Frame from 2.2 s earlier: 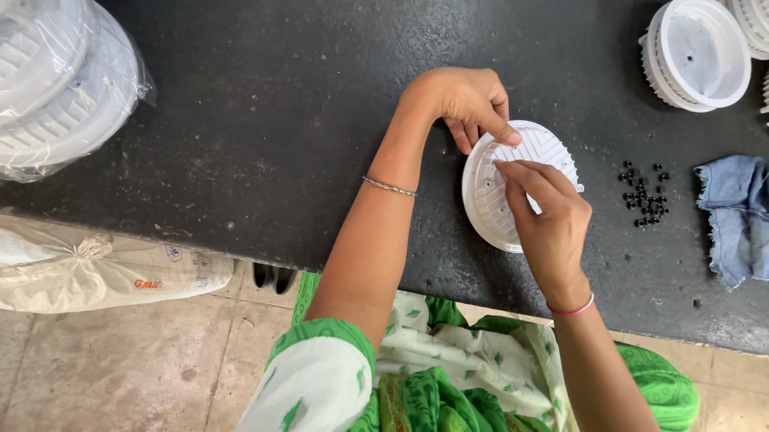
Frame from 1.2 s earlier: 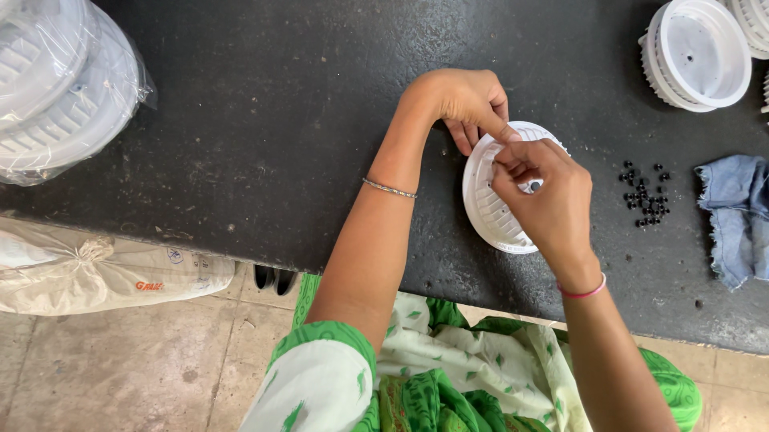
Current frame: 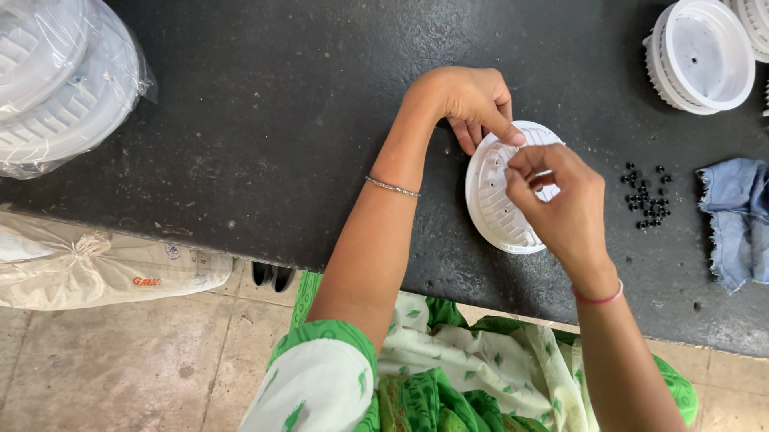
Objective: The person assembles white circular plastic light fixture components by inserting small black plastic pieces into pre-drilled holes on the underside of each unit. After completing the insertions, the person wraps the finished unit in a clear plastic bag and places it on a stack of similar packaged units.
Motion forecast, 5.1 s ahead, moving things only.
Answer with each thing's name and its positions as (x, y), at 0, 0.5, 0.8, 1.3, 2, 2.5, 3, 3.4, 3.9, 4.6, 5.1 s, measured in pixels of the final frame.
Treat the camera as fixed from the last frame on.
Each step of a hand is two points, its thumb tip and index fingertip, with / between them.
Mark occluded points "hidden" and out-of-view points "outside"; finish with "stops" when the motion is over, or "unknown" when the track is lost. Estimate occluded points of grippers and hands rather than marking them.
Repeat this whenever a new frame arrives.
white round plastic light housing: (520, 187) (522, 187) (521, 186) (522, 185) (517, 188) (542, 184) outside (753, 65) (762, 75) hidden hidden
tiny silver screw: hidden (494, 184) (492, 186) (493, 185) (559, 207) (597, 219) (576, 215) (579, 215) (578, 197) (576, 180) (577, 181)
left hand: (520, 144)/(501, 133) (520, 145)/(500, 132) (520, 146)/(500, 132) (519, 145)/(501, 131) (511, 144)/(496, 137) (518, 131)/(526, 120) (689, 94)/(734, 62) (681, 82)/(708, 85) (719, 121)/(734, 103) outside outside
right hand: (512, 171)/(516, 164) (503, 193)/(504, 176) (500, 192)/(499, 176) (504, 196)/(503, 184) (490, 189)/(496, 175) (614, 225)/(620, 222) (588, 226)/(593, 221) (596, 224)/(599, 222) (600, 223)/(601, 221) (586, 188)/(584, 187) (583, 184)/(579, 182)

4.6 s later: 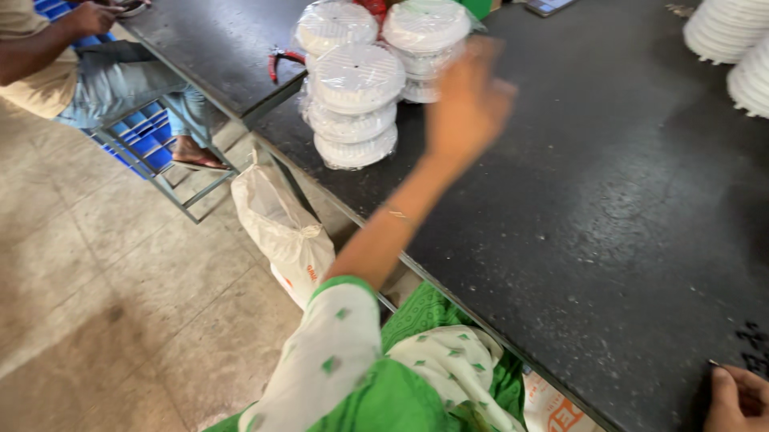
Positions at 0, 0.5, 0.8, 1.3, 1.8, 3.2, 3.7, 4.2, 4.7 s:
white round plastic light housing: (357, 79) (357, 79) (357, 79) (390, 70) (473, 126) (620, 323) (602, 327) (581, 295) (587, 323)
clear plastic bag: (357, 79) (357, 79) (357, 79) (390, 70) (468, 131) (616, 322) (602, 328) (577, 292) (604, 348)
left hand: (510, 95)/(492, 42) (323, 105)/(326, 112) (355, 114)/(336, 124) (373, 54)/(365, 58) (437, 121)/(421, 93) (607, 324)/(615, 313) (576, 268)/(575, 267) (587, 270)/(586, 267) (623, 340)/(620, 334)
right hand: (719, 368)/(718, 368) (718, 365)/(716, 365) (718, 372)/(718, 370) (714, 382)/(715, 378) (708, 373)/(710, 371) (607, 344)/(623, 335) (664, 387)/(656, 388) (588, 334)/(630, 324) (711, 408)/(708, 410)

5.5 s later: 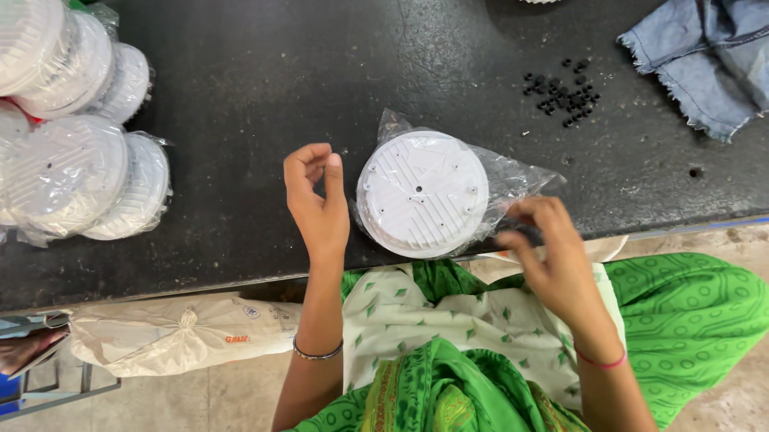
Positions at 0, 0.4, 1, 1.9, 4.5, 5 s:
white round plastic light housing: (423, 194) (423, 194) (414, 193) (423, 89) stops
clear plastic bag: (481, 190) (480, 205) (463, 193) (387, 188) hidden hidden
white round plastic light housing: (63, 172) (63, 172) (63, 172) (63, 172) (52, 147) (259, 177)
clear plastic bag: (63, 172) (63, 172) (63, 172) (63, 172) (49, 149) (254, 175)
left hand: (336, 157)/(327, 150) (334, 163)/(325, 156) (347, 170)/(345, 171) (309, 150)/(312, 153) outside (122, 151)/(131, 152)
right hand: (504, 238)/(516, 215) (515, 243)/(508, 244) (483, 204)/(475, 197) (398, 180)/(385, 140) unknown

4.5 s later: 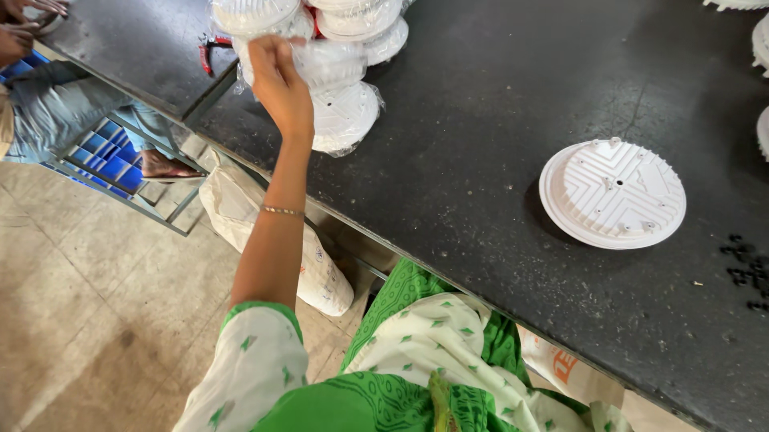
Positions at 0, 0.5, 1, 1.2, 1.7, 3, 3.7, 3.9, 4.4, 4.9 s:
white round plastic light housing: (613, 193) (613, 193) (613, 193) (613, 193) (613, 193) (613, 193) (613, 193) (613, 193) (571, 168) (420, 96)
white round plastic light housing: (322, 66) (427, 169) (499, 242) (513, 229) (515, 227) (548, 259) (557, 305) (586, 326) (641, 352) (541, 213)
clear plastic bag: (320, 66) (424, 165) (498, 235) (511, 225) (514, 223) (560, 268) (566, 322) (592, 349) (669, 394) (567, 230)
left hand: (284, 43)/(285, 45) (365, 96)/(368, 100) (490, 150)/(493, 144) (524, 201)/(538, 173) (516, 234)/(519, 222) (607, 269)/(598, 261) (642, 376)/(642, 372) (689, 408)/(694, 406) (605, 226)/(641, 201) (464, 124)/(478, 99)

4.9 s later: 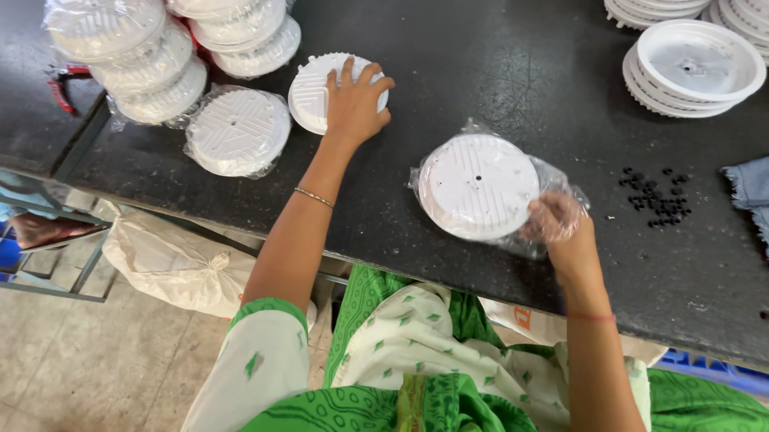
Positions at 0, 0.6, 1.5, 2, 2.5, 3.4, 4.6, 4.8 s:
white round plastic light housing: (478, 186) (465, 178) (463, 176) (444, 124) stops
clear plastic bag: (505, 196) (503, 203) (341, 188) (355, 242) (670, 398) hidden hidden hidden
left hand: (386, 114)/(393, 87) (410, 157)/(403, 160) (220, 166)/(242, 173) (250, 181)/(282, 187) (626, 411)/(666, 399) (539, 344)/(543, 337) (554, 326)/(563, 323) (488, 192)/(482, 160)
right hand: (535, 208)/(532, 203) (538, 224)/(532, 213) (522, 177)/(514, 182) (423, 269)/(441, 196) outside/(692, 383) outside/(642, 415) (618, 356)/(614, 344) (632, 366)/(629, 354)

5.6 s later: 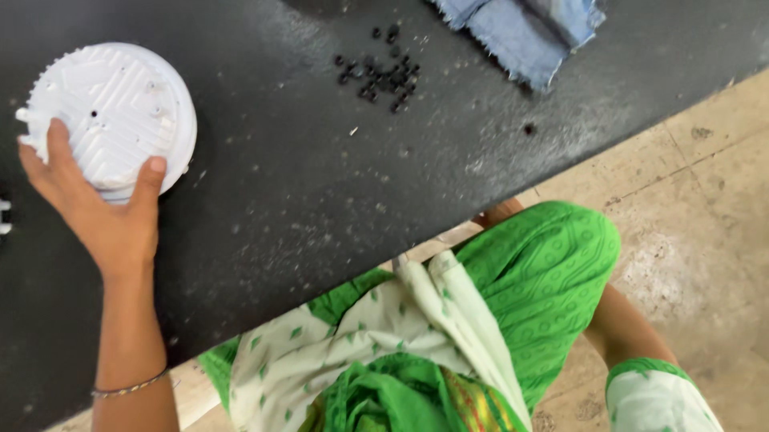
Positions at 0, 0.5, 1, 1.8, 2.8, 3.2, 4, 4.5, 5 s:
white round plastic light housing: (111, 122) (134, 106) (131, 111) (143, 110) (254, 129) (273, 123) (235, 153) (243, 165) (250, 158)
small black plastic piece: hidden hidden hidden hidden hidden hidden hidden (397, 45) (347, 40)
left hand: (163, 175)/(59, 134) (182, 159)/(80, 122) (182, 163)/(84, 127) (185, 136)/(82, 109) (187, 130)/(185, 123) (182, 91)/(198, 84) (151, 125)/(178, 105) (156, 147)/(186, 121) (161, 141)/(188, 109)
right hand: (510, 206)/(505, 198) (512, 193)/(508, 187) (532, 217)/(529, 211) (551, 164)/(551, 157) (304, 112)/(305, 91) (328, 107)/(323, 98) (367, 109)/(366, 85) (401, 52)/(407, 38) (352, 55)/(355, 39)

